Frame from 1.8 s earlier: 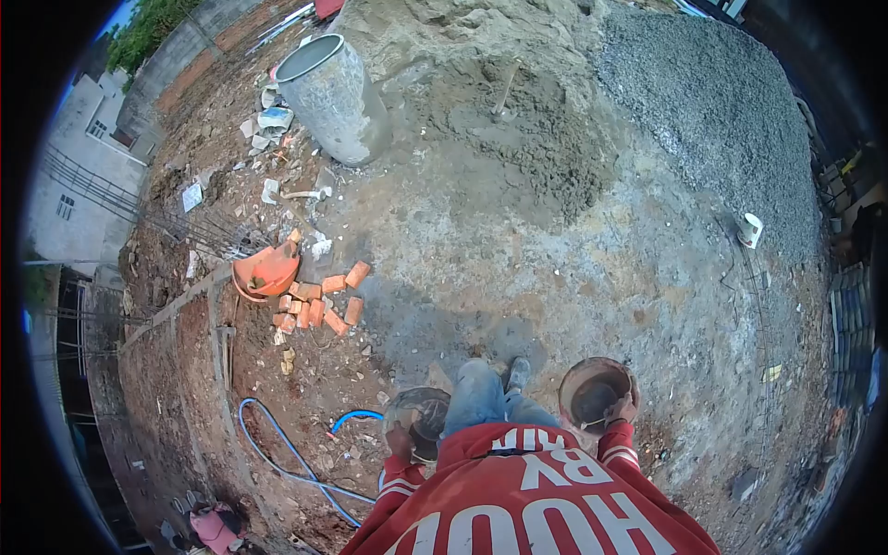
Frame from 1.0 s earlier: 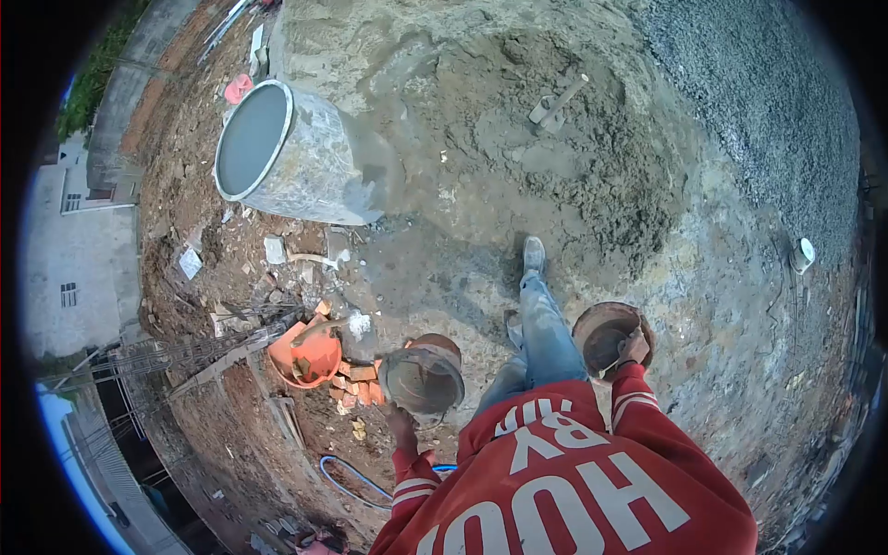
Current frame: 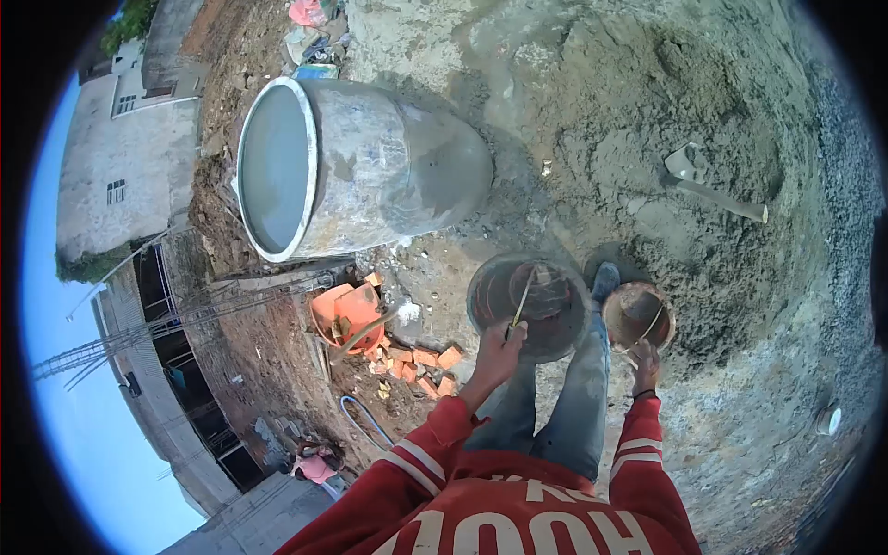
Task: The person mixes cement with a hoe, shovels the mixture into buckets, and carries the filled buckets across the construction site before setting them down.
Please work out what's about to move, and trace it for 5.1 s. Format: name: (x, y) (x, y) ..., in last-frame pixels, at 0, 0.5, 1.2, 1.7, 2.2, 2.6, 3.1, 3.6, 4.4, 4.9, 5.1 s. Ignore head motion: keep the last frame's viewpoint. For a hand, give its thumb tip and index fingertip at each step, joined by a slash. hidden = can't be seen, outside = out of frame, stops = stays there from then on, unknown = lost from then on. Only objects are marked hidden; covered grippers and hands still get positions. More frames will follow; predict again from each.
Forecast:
cement-crusted orange bucket with yellow handle: (527, 305) (347, 275) (188, 227) (207, 210) (202, 219) (154, 201) (136, 255) (691, 340) (736, 259) (642, 188) (588, 176)
left hand: (517, 320)/(514, 337) (194, 320)/(240, 323) (200, 271)/(211, 267) (220, 270)/(231, 267) (182, 246)/(198, 257) (111, 197)/(125, 206) (63, 230)/(85, 224) (739, 301)/(714, 262) (755, 141)/(741, 142) (630, 222)/(620, 229) (578, 187)/(573, 193)
right hand: (647, 340)/(640, 336) (582, 217)/(582, 202) (179, 220)/(181, 208) (205, 213)/(205, 204) (219, 172)/(214, 172) (195, 152)/(201, 147) (263, 364)/(285, 324) (662, 386)/(672, 374) (736, 215)/(729, 228) (633, 325)/(648, 335) (636, 316)/(632, 323)

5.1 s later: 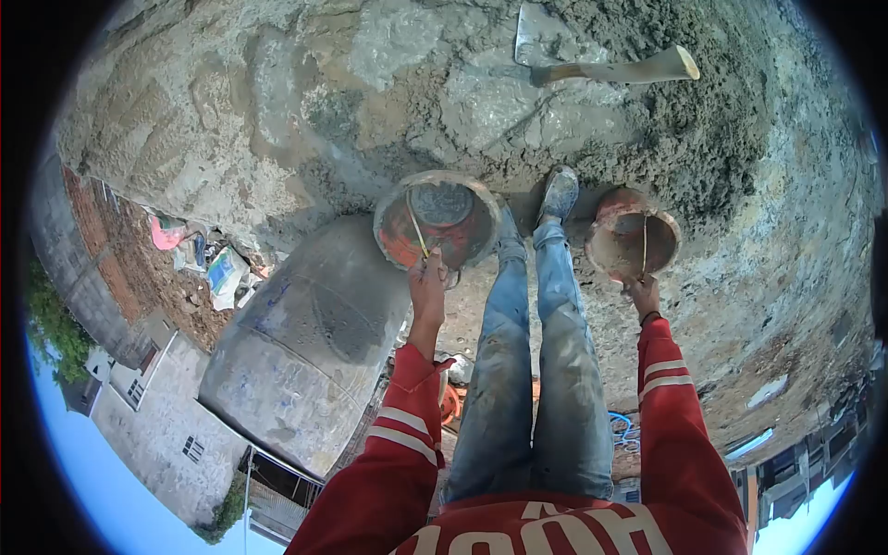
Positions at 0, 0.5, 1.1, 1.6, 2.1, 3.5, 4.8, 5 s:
cement-crusted orange bucket with yellow handle: (437, 222) (439, 271) (426, 318) (484, 254) (579, 157) (471, 271) (458, 261) (458, 261)
reddish-brown bucket with wire handle: (633, 237) (558, 183) (425, 199) (411, 200) stops
wooden-handled hoe: (597, 71) (597, 71) (597, 71) (597, 71) (597, 71) (548, 94) outside outside
left hand: (438, 247)/(440, 259) (411, 317)/(420, 323) (408, 351)/(416, 354) (466, 293)/(482, 299) (421, 114)/(436, 115) (468, 308)/(472, 308) outside outside
right hand: (623, 269)/(626, 273) (553, 220)/(541, 224) (434, 229)/(437, 229) (547, 284)/(553, 293) (482, 186)/(495, 197) (632, 119)/(630, 108) outside outside

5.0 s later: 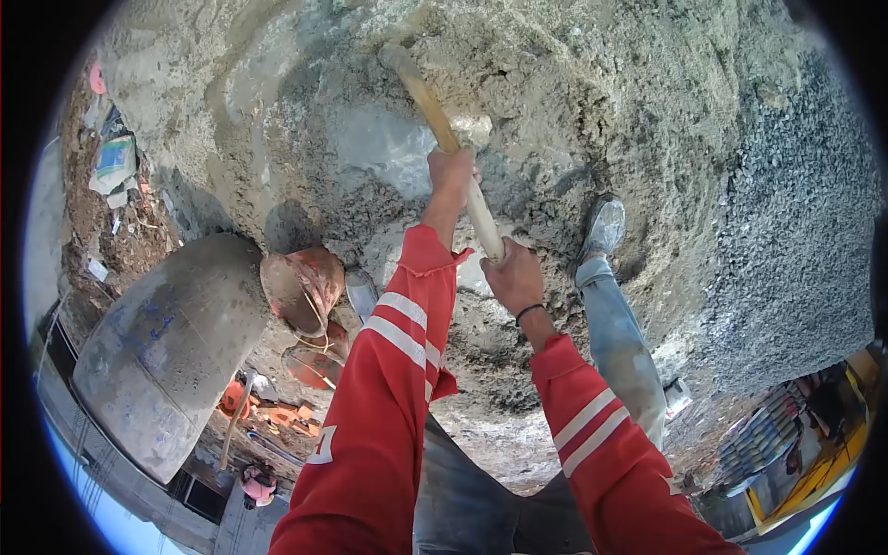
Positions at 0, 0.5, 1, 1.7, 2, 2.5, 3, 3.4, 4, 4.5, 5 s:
wooden-handled hoe: (447, 142) (371, 108) (507, 201) (411, 141) (484, 259) (346, 144) (327, 105) (386, 175) (361, 206) (295, 140) (386, 202)
left hand: (471, 148)/(467, 152) (414, 112)/(402, 116) (532, 224)/(524, 225) (480, 162)/(470, 169) (498, 292)/(491, 289) (317, 199)/(301, 193) (333, 124)/(302, 126) (384, 182)/(368, 186) (324, 237)/(317, 236) (289, 161)/(270, 165) (370, 219)/(355, 224)
right hand: (487, 257)/(497, 246) (456, 248)/(466, 235) (514, 335)/(526, 329) (484, 300)/(491, 286) (487, 392)/(496, 385) (369, 289)/(378, 277) (339, 188)/(354, 180) (400, 291)/(420, 280) (394, 329)/(400, 318) (296, 238)/(310, 233) (395, 337)/(408, 332)

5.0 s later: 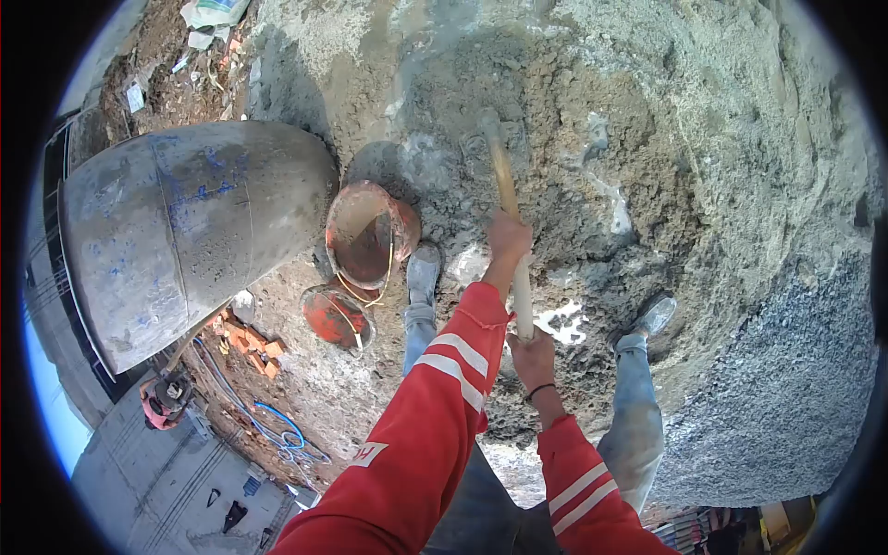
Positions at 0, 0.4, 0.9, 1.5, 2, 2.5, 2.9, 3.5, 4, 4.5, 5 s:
wooden-handled hoe: (508, 205) (488, 301) (393, 143) (473, 291) (524, 294) (603, 120) (603, 225) (568, 310) (680, 216) (561, 346) (803, 242)
left hand: (525, 219)/(505, 214) (504, 316)/(499, 314) (413, 140)/(400, 144) (491, 296)/(474, 292) (545, 302)/(538, 304) (605, 99)/(601, 100) (607, 239)/(595, 237) (582, 356)/(578, 347) (683, 209)/(675, 208) (563, 379)/(560, 370) (821, 296)/(820, 284)
right hand: (510, 333)/(518, 334) (510, 422)/(518, 418) (414, 229)/(423, 223) (485, 400)/(497, 395) (531, 428)/(538, 421) (600, 201)/(601, 201) (577, 331)/(582, 333) (520, 433)/(527, 429) (651, 288)/(651, 289) (502, 450)/(504, 447) (706, 342)/(712, 339)

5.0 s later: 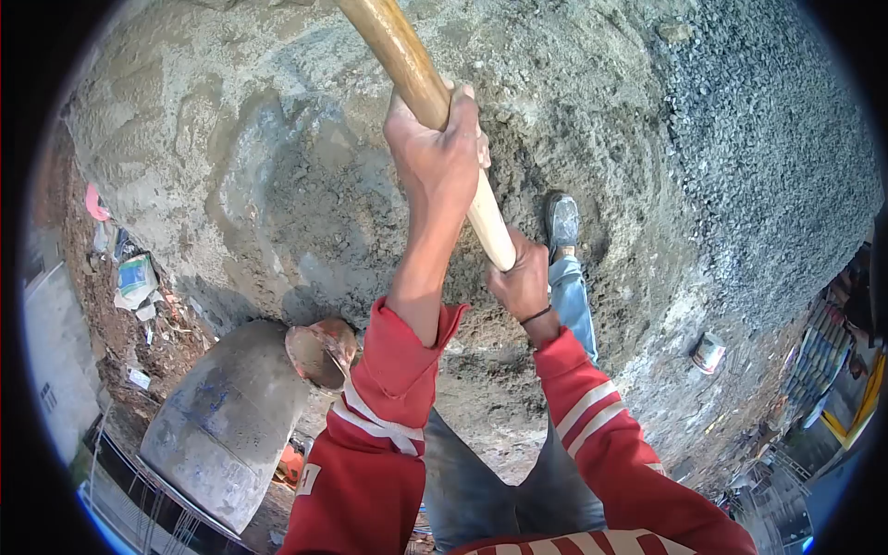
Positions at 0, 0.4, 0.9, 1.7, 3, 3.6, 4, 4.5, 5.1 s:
wooden-handled hoe: (423, 92) (526, 199) (469, 332) (507, 160) (408, 169) (439, 317) (333, 135) (383, 203) (383, 301)
left hand: (476, 99)/(456, 98) (536, 209)/(529, 213) (485, 356)/(477, 350) (518, 169)/(502, 165) (424, 167)/(399, 162) (450, 335)/(445, 335) (356, 136)/(315, 136) (406, 211)/(385, 206) (394, 318)/(389, 317)
right hand: (490, 255)/(495, 245) (518, 305)/(527, 308) (471, 438)/(476, 434) (508, 269)/(515, 269) (431, 264)/(438, 254) (481, 418)/(484, 412) (359, 189)/(368, 181) (419, 304)/(428, 291) (458, 391)/(458, 384)

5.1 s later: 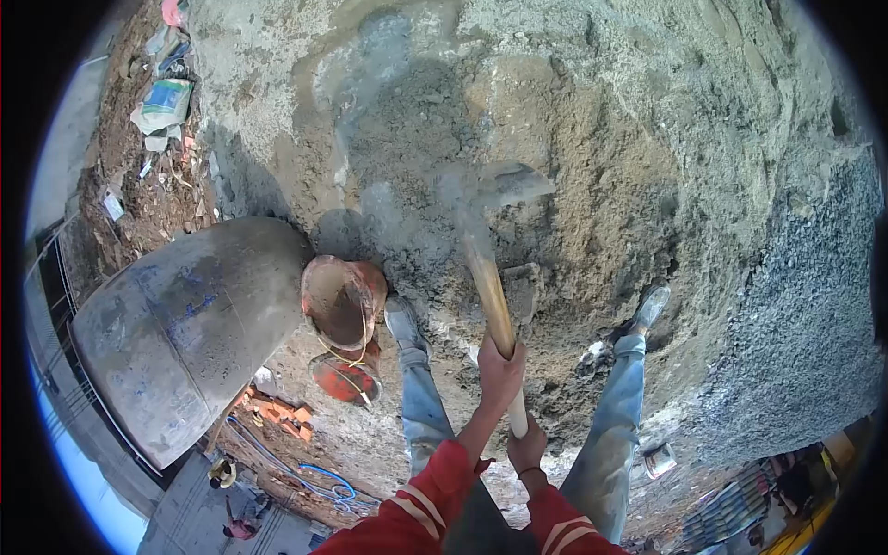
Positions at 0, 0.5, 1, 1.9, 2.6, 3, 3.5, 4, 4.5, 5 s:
wooden-handled hoe: (494, 302) (481, 145) (500, 349) (376, 228) (526, 429) (431, 246) (464, 248) (520, 448) (581, 207) (589, 289)
left hand: (523, 337)/(511, 331) (499, 173)/(466, 146) (513, 326)/(494, 321) (397, 218)/(397, 224) (537, 406)/(531, 408) (459, 238)/(454, 243) (478, 233)/(475, 240) (530, 419)/(526, 423) (609, 209)/(598, 209) (596, 295)/(590, 299)
right hand: (513, 425)/(518, 418) (485, 239)/(488, 231) (558, 465)/(562, 454) (413, 325)/(418, 312) (611, 511)/(614, 501) (547, 369)/(546, 357) (499, 354)/(503, 342) (599, 527)/(602, 518) (611, 357)/(616, 341) (583, 421)/(589, 410)

